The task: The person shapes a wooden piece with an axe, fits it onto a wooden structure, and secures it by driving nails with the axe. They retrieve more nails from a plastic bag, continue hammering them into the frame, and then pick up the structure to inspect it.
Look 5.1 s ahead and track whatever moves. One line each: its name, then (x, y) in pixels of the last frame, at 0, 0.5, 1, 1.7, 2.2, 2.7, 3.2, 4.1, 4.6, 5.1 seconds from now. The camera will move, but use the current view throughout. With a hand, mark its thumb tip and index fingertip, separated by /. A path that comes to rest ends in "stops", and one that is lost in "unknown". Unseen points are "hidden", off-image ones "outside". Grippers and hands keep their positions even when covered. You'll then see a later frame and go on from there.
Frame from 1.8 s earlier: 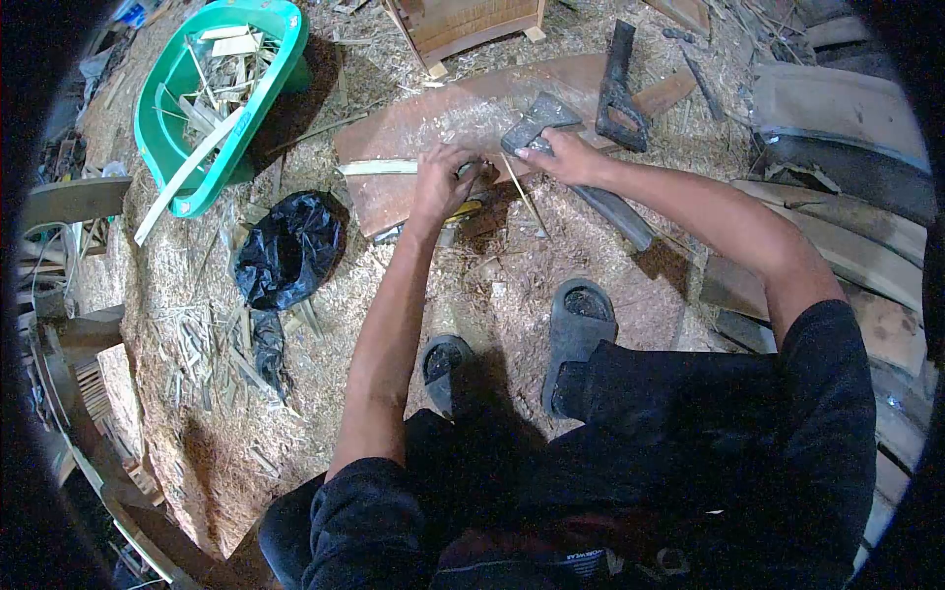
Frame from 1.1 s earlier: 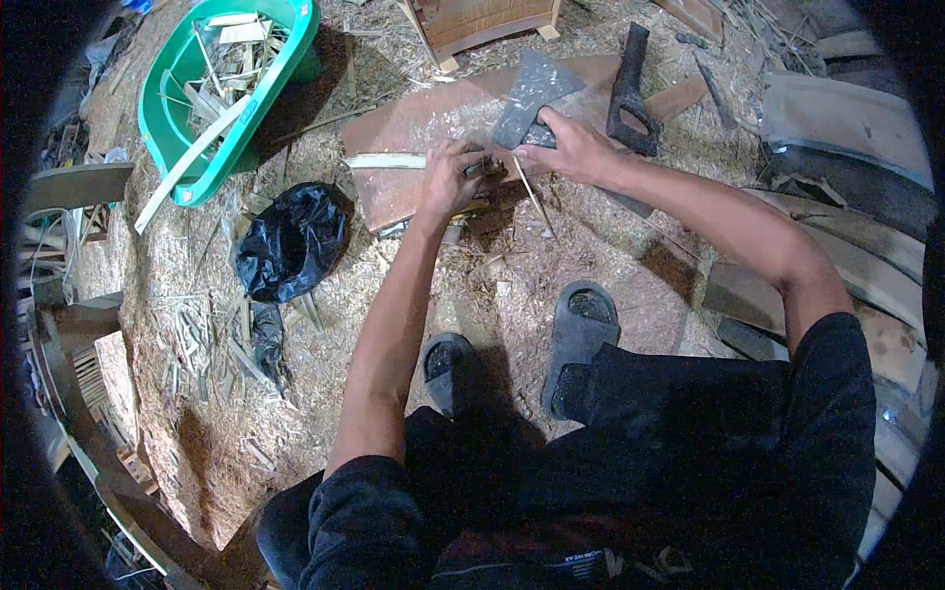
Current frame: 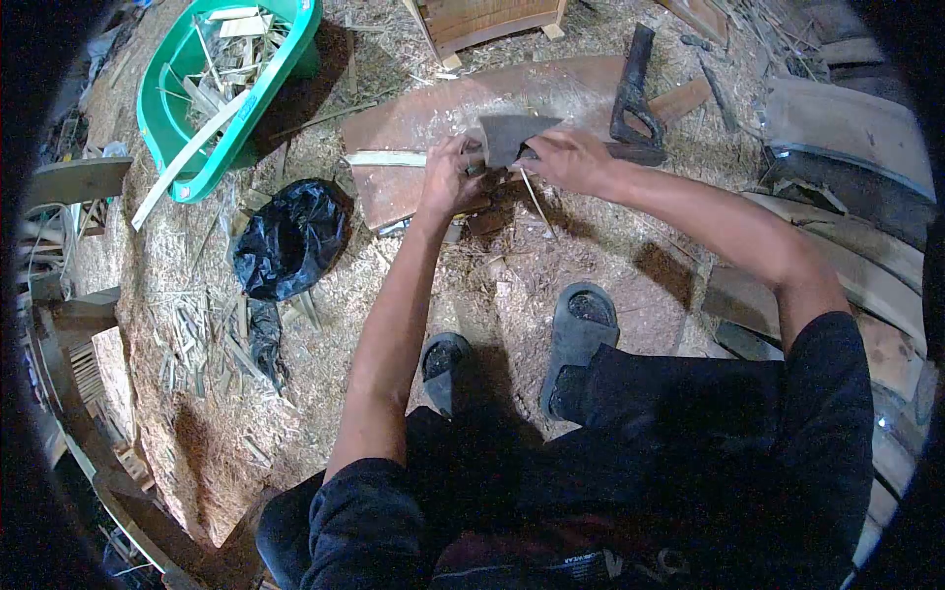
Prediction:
axe with dark wooden handle: (529, 147) (526, 145) (531, 135) (540, 124) (537, 123) (519, 130) (524, 121) (516, 135) (517, 130) (520, 118)
pale greenish wooden slat: (419, 159) (419, 159) (419, 159) (420, 158) (419, 184) stops
left hand: (489, 175)/(488, 159) (488, 173)/(487, 159) (485, 176)/(488, 157) (488, 178)/(487, 161) (486, 156)/(474, 139) stops
right hand: (523, 170)/(527, 147) (525, 166)/(530, 145) (521, 160)/(527, 143) (523, 142)/(534, 126) (529, 134)/(535, 116) (521, 146)/(527, 132) (525, 137)/(526, 122) (521, 150)/(523, 137) (527, 154)/(527, 139) (521, 134)/(525, 122)

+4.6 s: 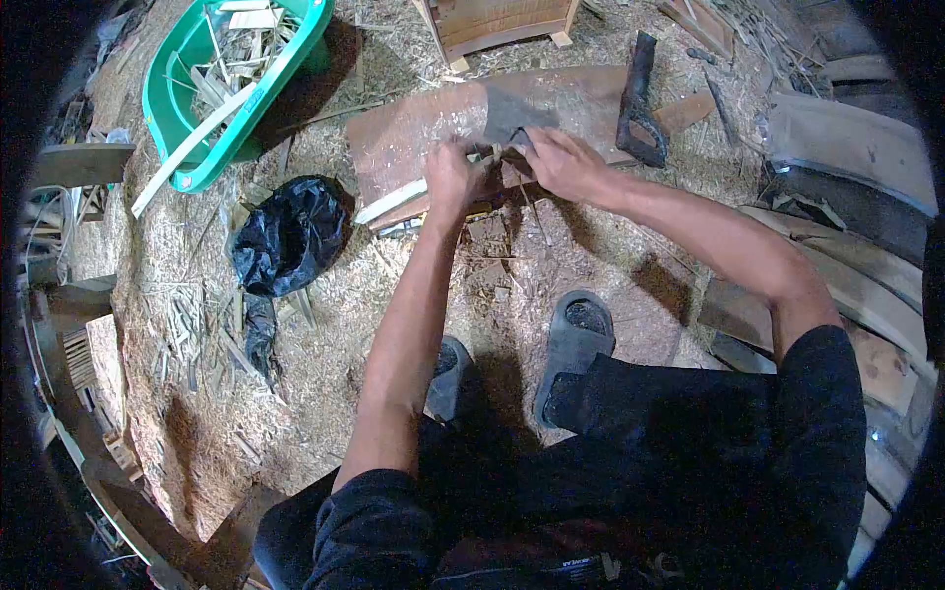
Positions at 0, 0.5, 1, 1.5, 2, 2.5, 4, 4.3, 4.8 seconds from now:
axe with dark wooden handle: (523, 136) (526, 124) (521, 136) (521, 123) (520, 129) (517, 135) (554, 188) stops
pale greenish wooden slat: (422, 187) (422, 187) (423, 185) (422, 186) (423, 187) (423, 185) (486, 73) (424, 47) outside
left hand: (493, 159)/(480, 146) (493, 159)/(480, 146) (492, 158)/(480, 144) (490, 160)/(478, 146) (493, 159)/(481, 145) (492, 157)/(479, 144) (473, 87)/(468, 78) (469, 98)/(476, 70) (454, 78)/(450, 55)
right hand: (532, 160)/(531, 145) (527, 140)/(531, 128) (521, 149)/(524, 138) (523, 143)/(530, 135) (523, 147)/(531, 139) (522, 149)/(528, 140) (483, 56)/(478, 86) (496, 62)/(480, 67) (494, 36)/(481, 31)

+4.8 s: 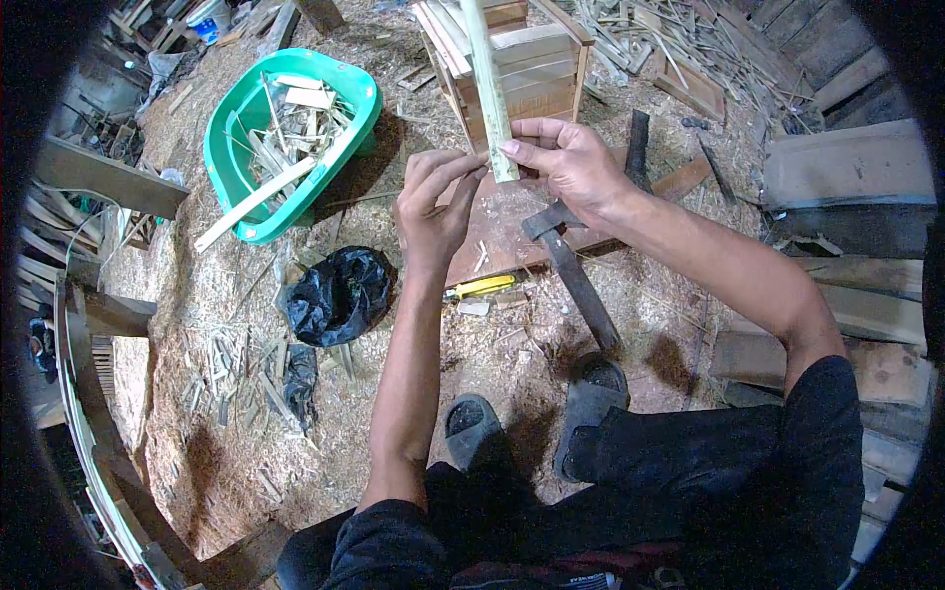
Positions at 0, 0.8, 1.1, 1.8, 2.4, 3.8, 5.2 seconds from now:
pale greenish wooden slat: (487, 81) (517, 74) (535, 75) (534, 14) outside (555, 69) (490, 104)
wooden box-like structure: (514, 71) (514, 71) (514, 71) (506, 60) (490, 71) (516, 162) (518, 162)
left hand: (481, 174)/(478, 157) (498, 175)/(491, 168) (501, 179)/(497, 175) (456, 31)/(454, 49) (431, 32)/(440, 42) (450, 131)/(465, 143) (479, 131)/(465, 93)
right hand: (506, 143)/(498, 138) (508, 143)/(503, 137) (515, 152)/(510, 147) (541, 49)/(540, 52) (539, 16)/(543, 18) (558, 99)/(559, 94) (491, 122)/(511, 134)

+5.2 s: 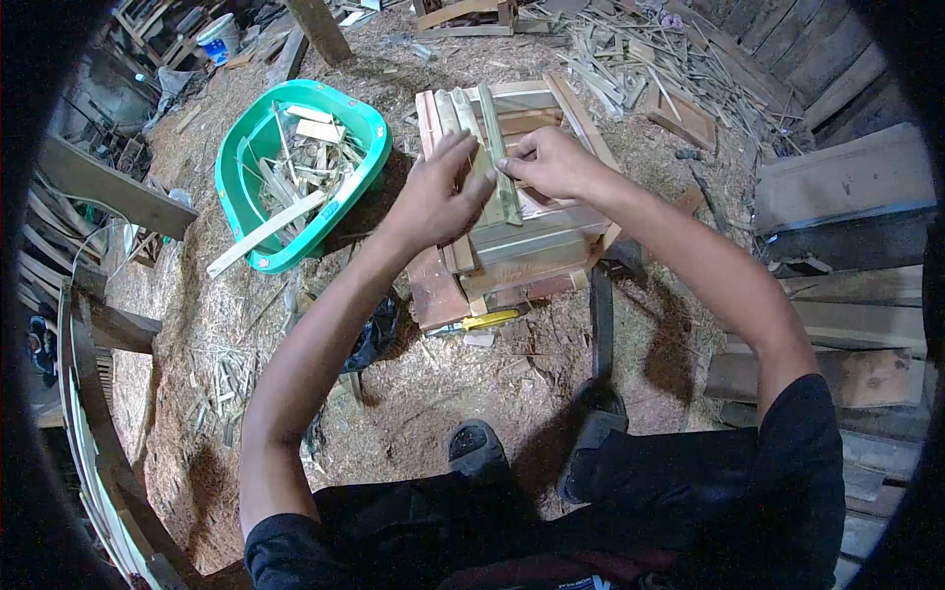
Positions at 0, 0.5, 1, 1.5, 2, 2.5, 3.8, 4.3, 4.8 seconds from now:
left hand: (489, 180)/(475, 142) (498, 194)/(485, 151) (497, 193)/(478, 162) (500, 204)/(489, 183) (499, 202)/(488, 183) (498, 203)/(487, 183) (513, 218)/(512, 204) (511, 223)/(510, 196) (510, 223)/(503, 193)
right hand: (499, 169)/(516, 179) (495, 161)/(501, 170) (495, 164)/(504, 174) (490, 161)/(511, 178) (498, 163)/(502, 175) (491, 158)/(504, 175) (498, 161)/(495, 132) stops

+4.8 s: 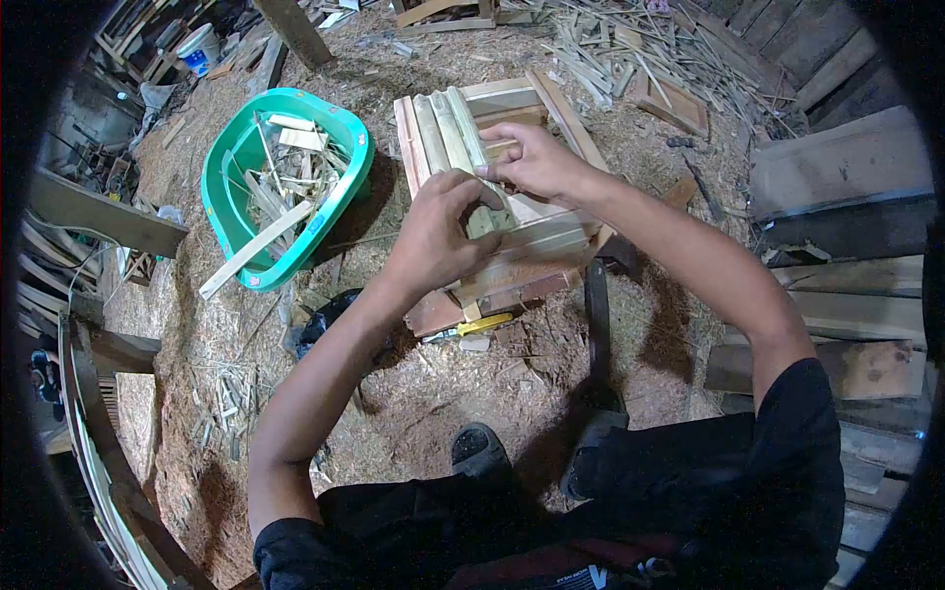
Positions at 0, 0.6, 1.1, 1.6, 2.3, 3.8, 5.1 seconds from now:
axe with dark wooden handle: (596, 302) (596, 302) (598, 295) (652, 286) (588, 217) (561, 208) (563, 211)
left hand: (496, 236)/(487, 205) (521, 319)/(519, 306) (581, 312)/(582, 299) (628, 349)/(635, 339) (505, 245)/(491, 168) (505, 234)/(489, 166) (506, 234)/(487, 168)
right hand: (473, 172)/(477, 142) (583, 218)/(580, 216) (582, 309)/(608, 303) (637, 297)/(641, 287) (607, 272)/(611, 228) (586, 252)/(581, 209) (591, 255)/(586, 220)

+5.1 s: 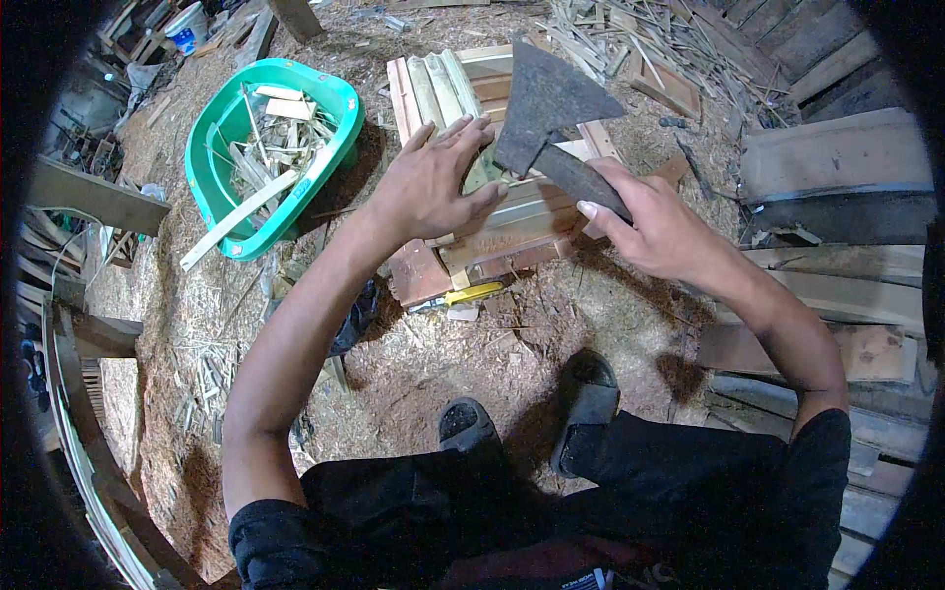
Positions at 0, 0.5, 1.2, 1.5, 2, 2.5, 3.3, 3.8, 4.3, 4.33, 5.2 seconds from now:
axe with dark wooden handle: (564, 164) (564, 160) (582, 121) (574, 140) (581, 118) (585, 115) (557, 159) (563, 154) (567, 144) (571, 135) (561, 162)
right hand: (593, 208)/(588, 174) (594, 200)/(589, 164) (605, 166)/(601, 133) (603, 185)/(599, 152) (607, 169)/(601, 135) (603, 157)/(603, 114) (588, 199)/(578, 159) (592, 194)/(585, 158) (598, 187)/(594, 156) (600, 179)/(597, 148) (590, 202)/(580, 163)

